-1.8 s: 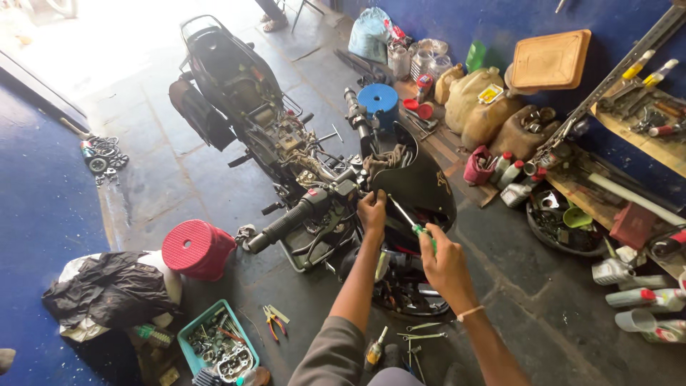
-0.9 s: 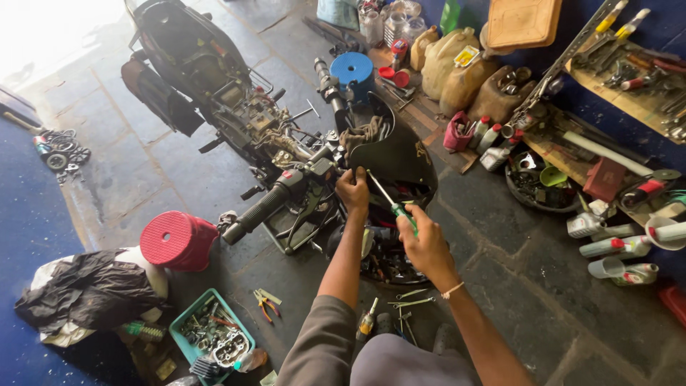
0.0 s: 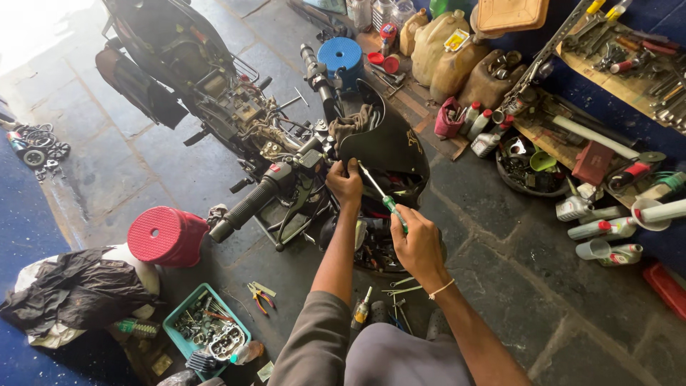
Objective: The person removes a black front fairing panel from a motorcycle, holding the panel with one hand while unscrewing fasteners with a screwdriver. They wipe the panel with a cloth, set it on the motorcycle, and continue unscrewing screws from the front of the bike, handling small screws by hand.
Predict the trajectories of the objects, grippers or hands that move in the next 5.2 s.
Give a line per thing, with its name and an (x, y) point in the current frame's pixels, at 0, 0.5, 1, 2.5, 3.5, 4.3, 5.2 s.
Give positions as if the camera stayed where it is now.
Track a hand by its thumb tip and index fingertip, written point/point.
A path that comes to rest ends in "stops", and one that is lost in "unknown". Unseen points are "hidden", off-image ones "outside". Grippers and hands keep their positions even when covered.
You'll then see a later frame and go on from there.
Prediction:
right hand: (393, 215)/(396, 206) (395, 215)/(397, 206) (384, 217)/(386, 204) (383, 210)/(384, 207) (383, 211)/(384, 196) (392, 206)/(395, 199) (390, 208)/(392, 196)

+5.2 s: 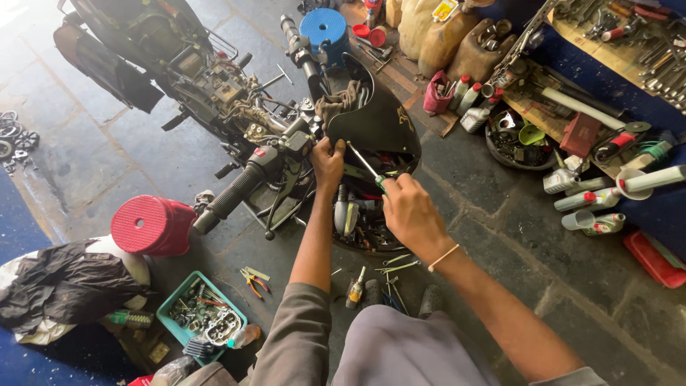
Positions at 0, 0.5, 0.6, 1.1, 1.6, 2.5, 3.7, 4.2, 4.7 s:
green-handled screwdriver: (378, 178) (379, 179) (377, 180) (377, 181) (375, 183) (376, 183) (475, 263) (546, 238) (597, 196)
small metal screw: (348, 143) (347, 144) (345, 145) (348, 144) (346, 146) (345, 144) (387, 225) (468, 236) (516, 202)
left hand: (344, 135)/(340, 148) (344, 135)/(340, 145) (344, 137)/(339, 148) (344, 136)/(340, 146) (342, 136)/(340, 150) (342, 135)/(337, 150) (359, 211)/(382, 197) (451, 221)/(463, 222) (512, 198)/(514, 189)
right hand: (384, 192)/(386, 179) (380, 192)/(381, 183) (385, 184)/(383, 175) (384, 190)/(381, 176) (379, 187)/(376, 184) (386, 187)/(385, 178) (477, 271)/(474, 259) (551, 252)/(544, 240) (603, 206)/(594, 197)

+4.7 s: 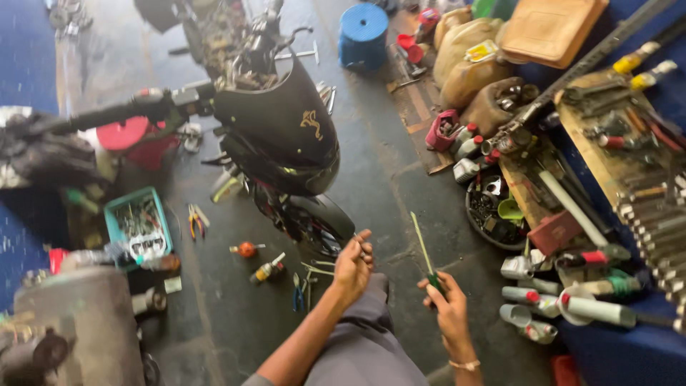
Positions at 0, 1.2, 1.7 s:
green-handled screwdriver: (432, 276) (430, 107) (446, 76)
left hand: (358, 238)/(366, 232) (363, 118)/(367, 118) (382, 104)/(382, 94)
right hand: (430, 287)/(430, 275) (440, 113)/(433, 113) (457, 75)/(451, 79)

